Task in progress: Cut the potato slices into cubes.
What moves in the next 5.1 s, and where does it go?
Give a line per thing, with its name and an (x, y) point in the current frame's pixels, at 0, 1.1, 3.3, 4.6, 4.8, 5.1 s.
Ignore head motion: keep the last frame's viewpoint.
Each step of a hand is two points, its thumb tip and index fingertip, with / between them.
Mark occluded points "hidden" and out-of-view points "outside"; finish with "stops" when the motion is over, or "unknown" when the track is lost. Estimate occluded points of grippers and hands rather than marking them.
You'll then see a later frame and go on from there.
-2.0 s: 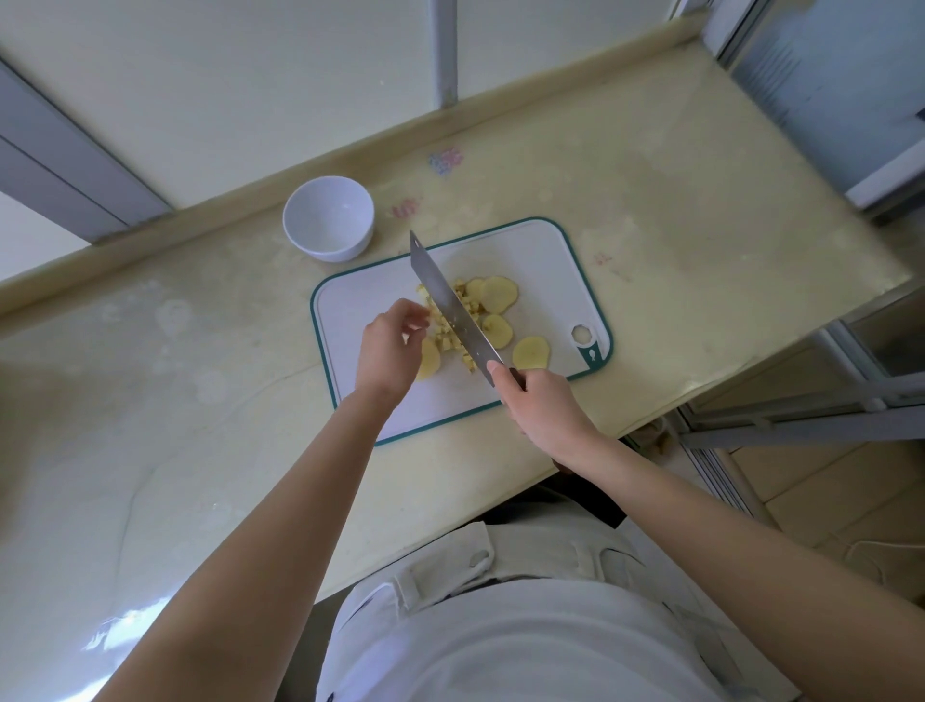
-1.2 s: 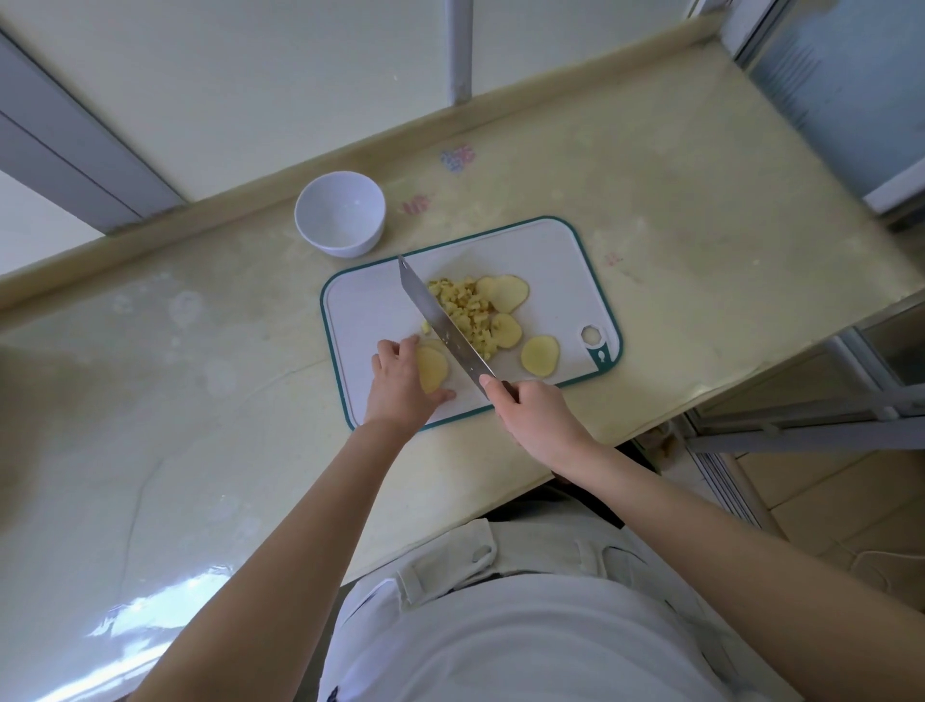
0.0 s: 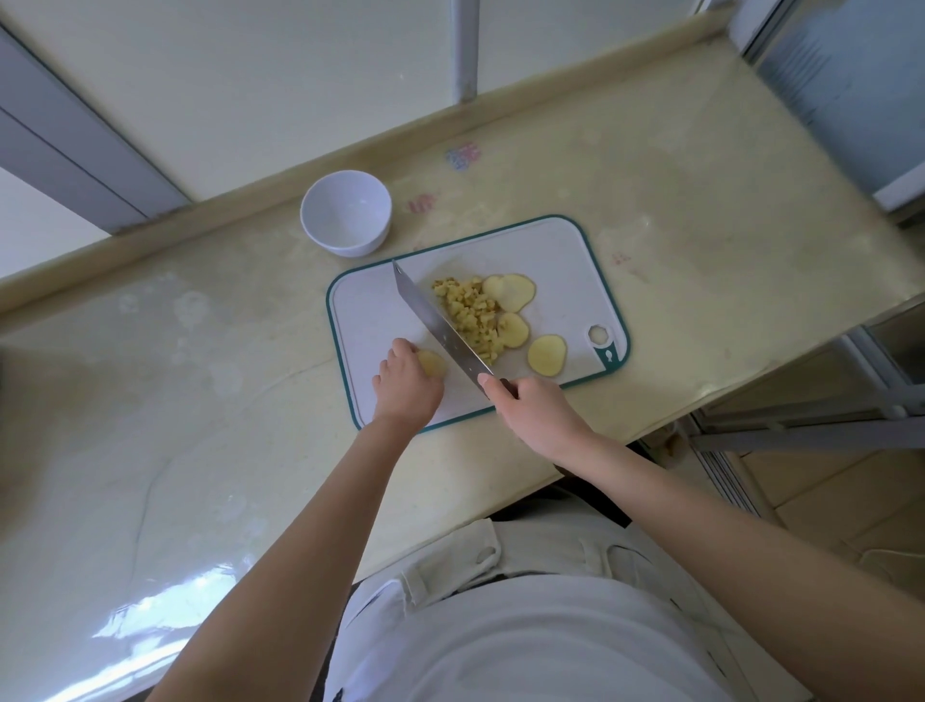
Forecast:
yellow potato slice stack: (429, 365) (443, 366) stops
left hand: (430, 366)/(414, 352) (442, 390)/(428, 342) (441, 372)/(440, 355) (449, 375)/(436, 354) (448, 374)/(439, 356) (445, 373)/(440, 363)
right hand: (478, 375)/(510, 419) (480, 377)/(518, 421) (492, 386)/(497, 361) (479, 384)/(526, 428) (487, 383)/(527, 436) (482, 384)/(517, 443)

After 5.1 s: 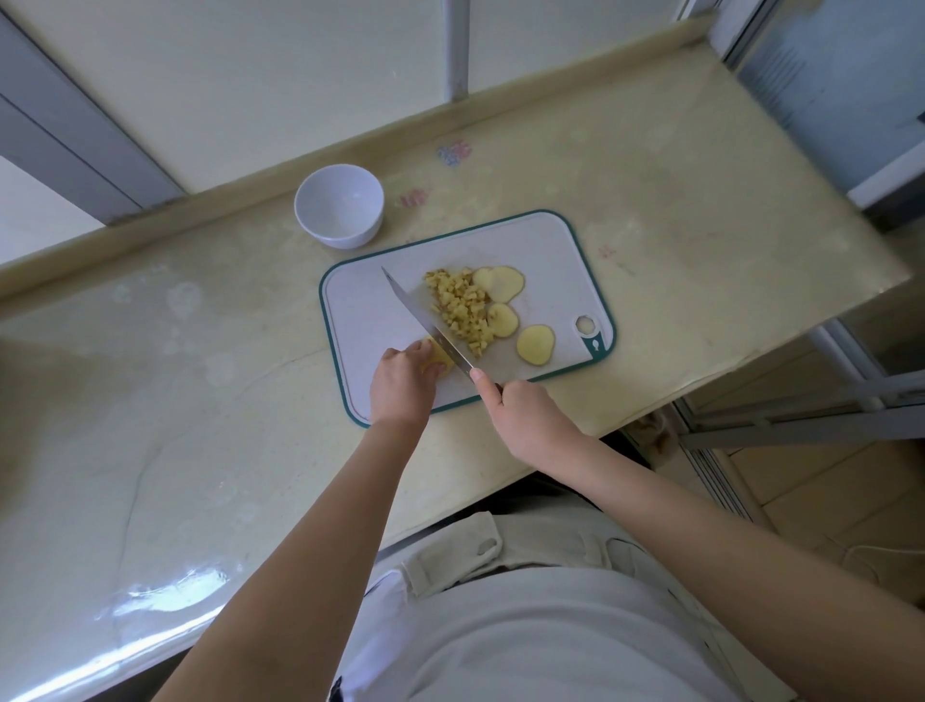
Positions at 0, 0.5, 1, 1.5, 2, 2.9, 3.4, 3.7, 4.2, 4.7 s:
right hand: (472, 368)/(506, 425) (468, 366)/(499, 420) (467, 370)/(495, 421) (474, 365)/(498, 409) (476, 361)/(512, 414) (472, 369)/(488, 415) (462, 374)/(490, 422) (466, 370)/(497, 421) (480, 365)/(496, 393) (469, 370)/(499, 420)

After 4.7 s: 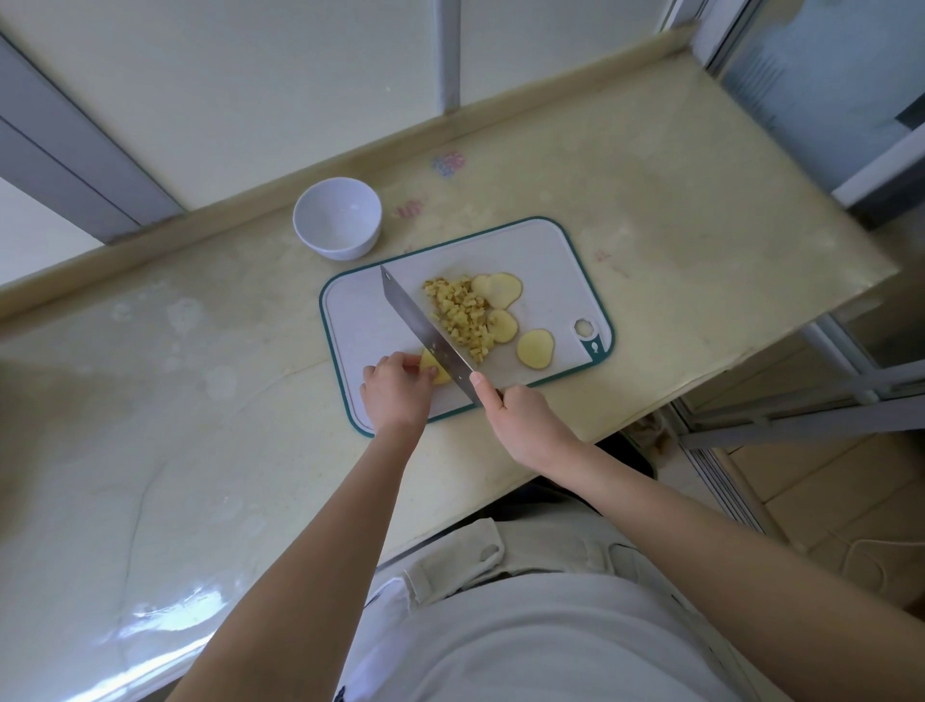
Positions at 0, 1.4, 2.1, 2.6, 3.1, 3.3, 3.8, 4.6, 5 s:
right hand: (472, 375)/(504, 424) (464, 377)/(480, 423) (464, 377)/(498, 429) (465, 376)/(502, 428) (464, 380)/(502, 433) (464, 383)/(494, 426) (456, 382)/(487, 431) (467, 366)/(497, 414) (468, 372)/(505, 421)

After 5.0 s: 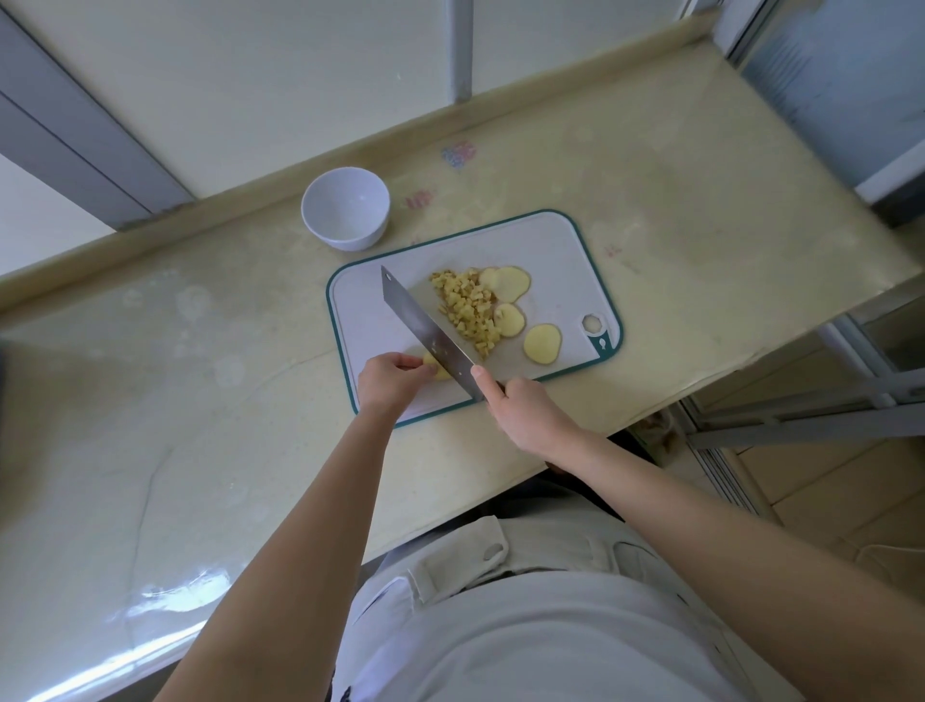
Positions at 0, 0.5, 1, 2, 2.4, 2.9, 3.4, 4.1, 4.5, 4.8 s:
kitchen cleaver with wooden handle: (439, 343) (437, 346) (441, 350) (427, 342) (431, 342) (438, 352) (434, 352) (421, 344) stops
left hand: (434, 363)/(426, 365) (429, 363)/(425, 360) (431, 361)/(426, 361) (432, 363)/(429, 363) (428, 365)/(426, 363) (426, 364)/(411, 362) (425, 367)/(405, 373) (418, 372)/(402, 375) stops
right hand: (472, 366)/(508, 416) (469, 372)/(507, 425) (473, 376)/(509, 429) (463, 374)/(483, 409) (463, 367)/(489, 409) (472, 380)/(509, 433) (466, 383)/(494, 429) (452, 376)/(467, 416) (447, 370)/(478, 420) (460, 382)/(460, 403)

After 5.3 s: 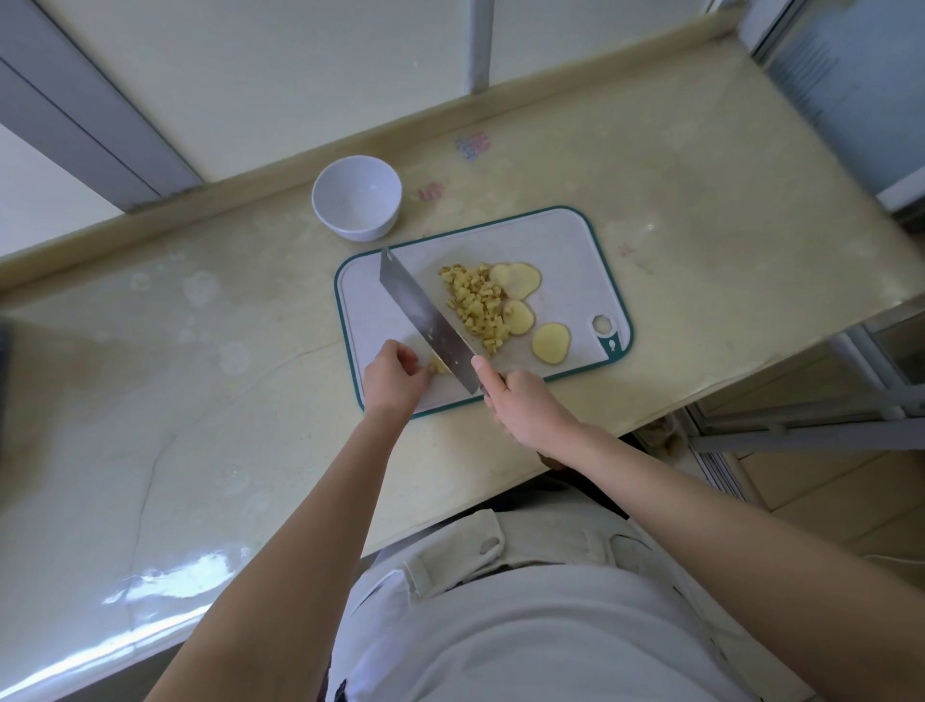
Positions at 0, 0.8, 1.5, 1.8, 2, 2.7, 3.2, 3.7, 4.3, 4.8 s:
kitchen cleaver with wooden handle: (439, 334) (460, 384) (473, 390) (477, 388) (472, 393) (471, 390) (487, 344) (476, 324) (475, 315) (475, 313)
yellow potato slice stack: (439, 365) (461, 369) (470, 372) (472, 369) (469, 366) (448, 340) (453, 357) (450, 356) (453, 354) (449, 361)
left hand: (428, 363)/(413, 360) (475, 346)/(469, 303) (481, 376)/(493, 344) (484, 380)/(487, 338) (480, 371)/(480, 339) (447, 323)/(448, 307) (419, 281)/(413, 254) (443, 337)/(447, 321) (465, 358)/(456, 333) (446, 371)/(458, 335)
right hand: (470, 355)/(503, 410) (484, 406)/(528, 401) (490, 411)/(525, 389) (492, 407)/(523, 382) (491, 411)/(525, 395) (501, 417)/(540, 403) (512, 375)/(561, 409) (509, 362)/(537, 408) (506, 356)/(530, 406) (505, 356)/(527, 402)

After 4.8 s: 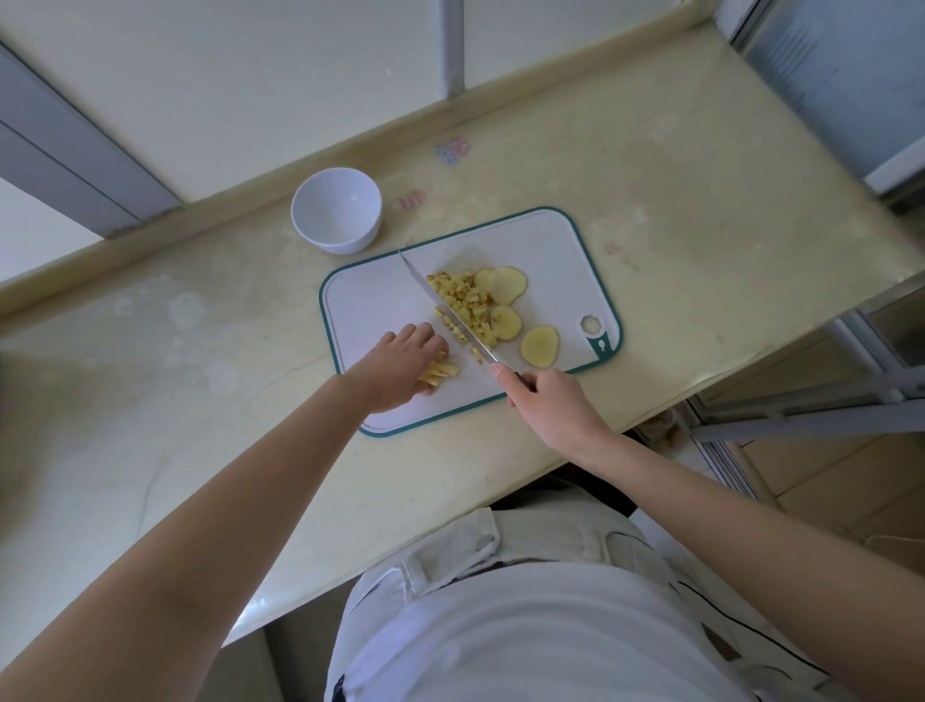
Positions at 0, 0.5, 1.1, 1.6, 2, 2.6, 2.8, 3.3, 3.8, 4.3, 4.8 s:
kitchen cleaver with wooden handle: (460, 323) (461, 326) (461, 325) (460, 326) (454, 329) (450, 332) (455, 332) (449, 340) (443, 342) stops
yellow potato slice stack: (438, 371) (426, 362) (420, 356) (425, 354) (429, 357) (428, 353) (434, 358) (417, 365) (426, 364) (421, 364) (419, 369)
left hand: (436, 381)/(447, 343) (436, 366)/(414, 344) (451, 353)/(441, 344) (444, 355)/(423, 322) (436, 364)/(425, 321) (437, 349)/(421, 334) (428, 339)/(425, 335) (418, 359)/(392, 331) (430, 352)/(420, 327) (412, 348)/(412, 340) (422, 393)/(405, 333)
right hand: (492, 365)/(517, 409) (494, 368)/(519, 412) (496, 367)/(520, 411) (494, 369)/(521, 413) (487, 369)/(515, 414) (481, 373)/(505, 423) (486, 372)/(508, 423) (477, 380)/(501, 429) (470, 381)/(495, 432) (474, 382)/(497, 431) (468, 385)/(489, 434)

